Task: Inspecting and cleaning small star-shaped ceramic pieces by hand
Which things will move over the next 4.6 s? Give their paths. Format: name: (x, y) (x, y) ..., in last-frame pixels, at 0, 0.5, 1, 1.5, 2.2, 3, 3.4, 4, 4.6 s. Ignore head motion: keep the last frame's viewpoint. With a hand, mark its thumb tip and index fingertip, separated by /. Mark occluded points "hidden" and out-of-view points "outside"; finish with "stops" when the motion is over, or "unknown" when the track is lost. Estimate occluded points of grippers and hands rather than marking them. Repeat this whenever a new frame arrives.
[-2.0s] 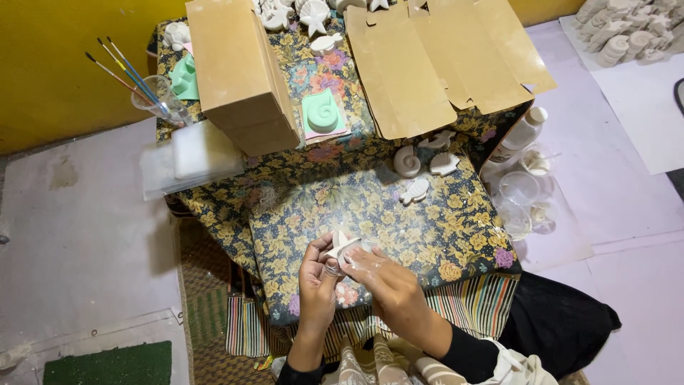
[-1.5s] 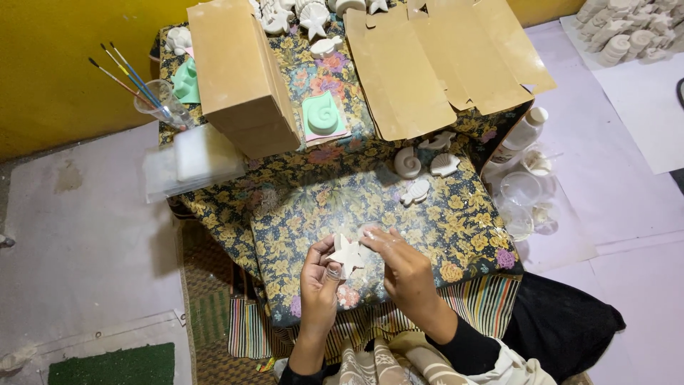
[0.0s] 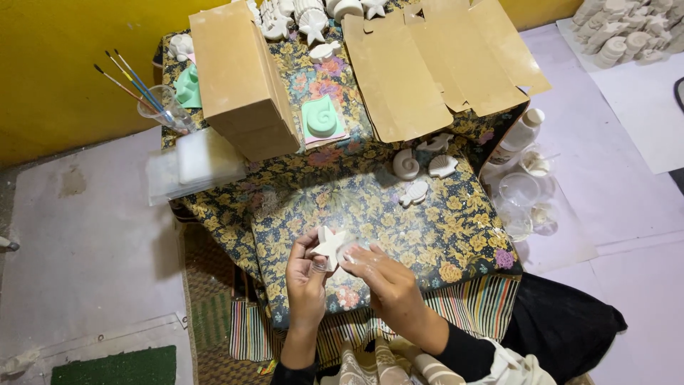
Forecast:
white ceramic star: (330, 247) (336, 254) (337, 252) (339, 251) (336, 256) (344, 251) stops
small gray sandpaper piece: (347, 255) (347, 241) (345, 250) (349, 258) (346, 246) (352, 259) (381, 233) (370, 247) (365, 252)
left hand: (327, 253)/(320, 230) (335, 258)/(331, 234) (334, 261)/(335, 238) (332, 259)/(335, 238) (334, 257)/(341, 238) stops
right hand: (359, 274)/(344, 264) (358, 263)/(344, 254) (355, 275)/(341, 264) (354, 284)/(342, 272) (359, 272)/(344, 263) (355, 291)/(343, 278) (393, 252)/(376, 242) (383, 267)/(365, 257) (373, 273)/(359, 261)

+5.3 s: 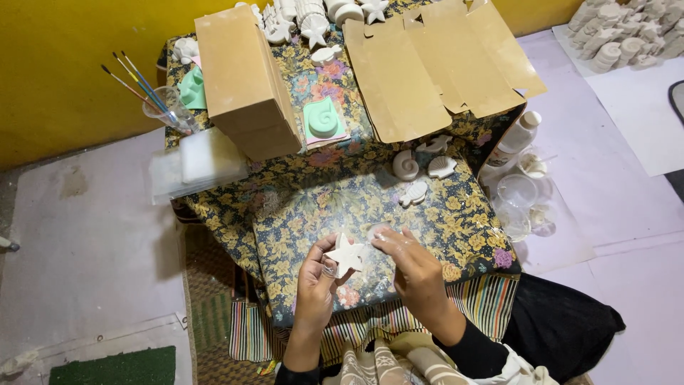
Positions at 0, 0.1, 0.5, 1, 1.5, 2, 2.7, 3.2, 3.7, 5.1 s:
small gray sandpaper piece: (378, 233) (378, 235) (367, 245) (341, 263) (350, 248) (347, 263) (341, 259) (350, 232) (350, 251) (350, 260)
right hand: (390, 254)/(373, 242) (392, 260)/(374, 243) (381, 266)/(366, 256) (353, 283)/(339, 275) (361, 277)/(344, 265) (362, 285)/(345, 276) (354, 278)/(340, 270) (363, 252)/(348, 243) (361, 271)/(347, 265) (365, 274)/(349, 272)

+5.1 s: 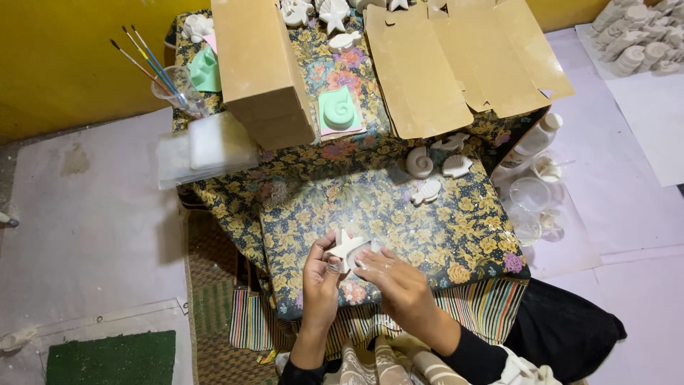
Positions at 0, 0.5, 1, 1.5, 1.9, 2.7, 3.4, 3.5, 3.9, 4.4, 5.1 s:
white ceramic star: (346, 248) (355, 254) (356, 250) (350, 250) (357, 257) (359, 248) (353, 249) (354, 250) (354, 256) (359, 263) (349, 253)
small gray sandpaper piece: (360, 256) (401, 216) (404, 232) (363, 240) (364, 228) hidden hidden hidden hidden hidden hidden
left hand: (340, 258)/(335, 234) (343, 257)/(351, 237) (346, 255)/(347, 232) (346, 256)/(348, 235) (349, 259)/(355, 244) (365, 263)/(341, 232) (341, 248)/(351, 238) (342, 249)/(350, 239) (344, 257)/(353, 244) (349, 261)/(360, 251) (340, 254)/(345, 242)
right hand: (375, 271)/(360, 269) (407, 230)/(406, 202) (407, 253)/(398, 235) (372, 265)/(360, 252) (376, 247)/(364, 236) (373, 257)/(368, 252) (366, 257)/(367, 249) (370, 250)/(372, 237) (368, 253)/(373, 225) (365, 245)/(376, 213) (404, 250)/(394, 227)

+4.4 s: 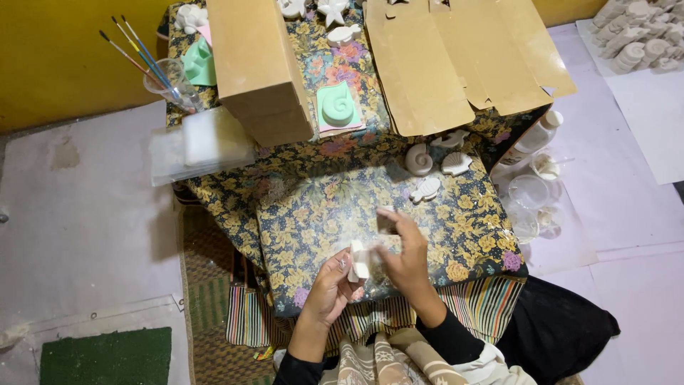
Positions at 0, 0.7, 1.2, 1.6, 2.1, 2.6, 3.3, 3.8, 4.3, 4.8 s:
white ceramic star: (358, 261) (348, 251) (352, 262) (351, 262) (349, 259) (347, 258) (347, 261) (353, 271) (352, 270) (348, 261)
left hand: (348, 260)/(359, 248) (340, 252)/(345, 240) (340, 253)/(351, 246) (339, 253)/(351, 244) (340, 254)/(355, 242) (337, 253)/(350, 237) (344, 265)/(344, 243) (342, 261)/(358, 249) (343, 261)/(358, 248) (341, 265)/(339, 242)
right hand: (365, 244)/(376, 212) (404, 249)/(395, 225) (379, 278)/(355, 244) (374, 272)/(357, 244) (378, 284)/(355, 270) (368, 283)/(358, 270) (366, 287)/(357, 267) (374, 292)/(351, 266) (374, 276)/(357, 248) (386, 261)/(376, 249)

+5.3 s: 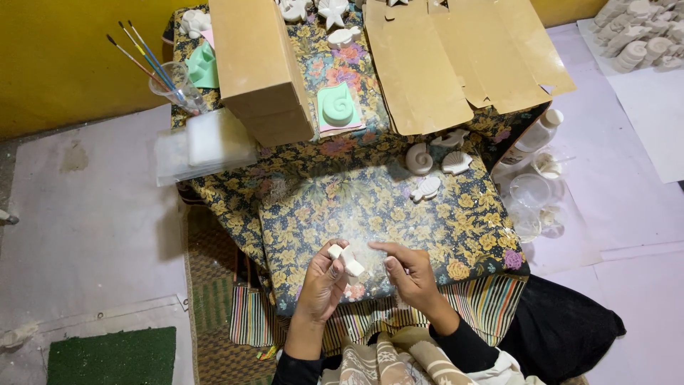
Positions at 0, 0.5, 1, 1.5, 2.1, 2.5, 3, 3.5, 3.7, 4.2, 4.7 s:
white ceramic star: (347, 260) (352, 266) (355, 273) (355, 266) (353, 265) (356, 270) (345, 260) (351, 250) (351, 251) stops
small gray sandpaper piece: hidden hidden hidden (395, 279) (428, 265) (376, 275) (420, 276) (405, 238) (400, 235) (384, 246) (363, 259)
left hand: (338, 263)/(344, 243) (342, 260)/(359, 248) (346, 263)/(363, 255) (347, 271)/(348, 253) (336, 262)/(348, 247) (347, 257)/(361, 242) (329, 249)/(349, 240) (342, 249)/(355, 242) (345, 251)/(352, 236) (345, 255)/(348, 238) (349, 254)/(353, 243)
right hand: (383, 262)/(369, 248) (374, 288)/(351, 268) (375, 281)/(356, 255) (391, 280)/(363, 258) (432, 224)/(419, 226) (394, 279)/(351, 246) (436, 233)/(418, 243) (433, 228)/(417, 223) (401, 249)/(404, 216) (385, 264)/(390, 262) (375, 267)/(368, 260)

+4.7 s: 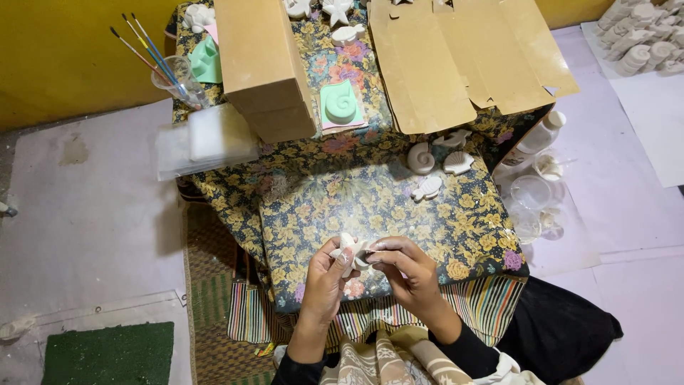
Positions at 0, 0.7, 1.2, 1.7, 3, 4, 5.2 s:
small gray sandpaper piece: (363, 258) (367, 262) (365, 263) (365, 262) (364, 264) (393, 251) (394, 275)
left hand: (349, 253)/(353, 242) (351, 256)/(356, 245) (351, 258)/(358, 244) (349, 257)/(356, 243) (351, 257)/(359, 243) (341, 253)/(353, 239) (333, 257)/(345, 237)
right hand: (375, 266)/(368, 259) (380, 271)/(370, 269) (381, 272)/(369, 269) (383, 272)/(370, 272) (383, 276)/(367, 270) (393, 268)/(398, 249) (396, 289)/(378, 266)

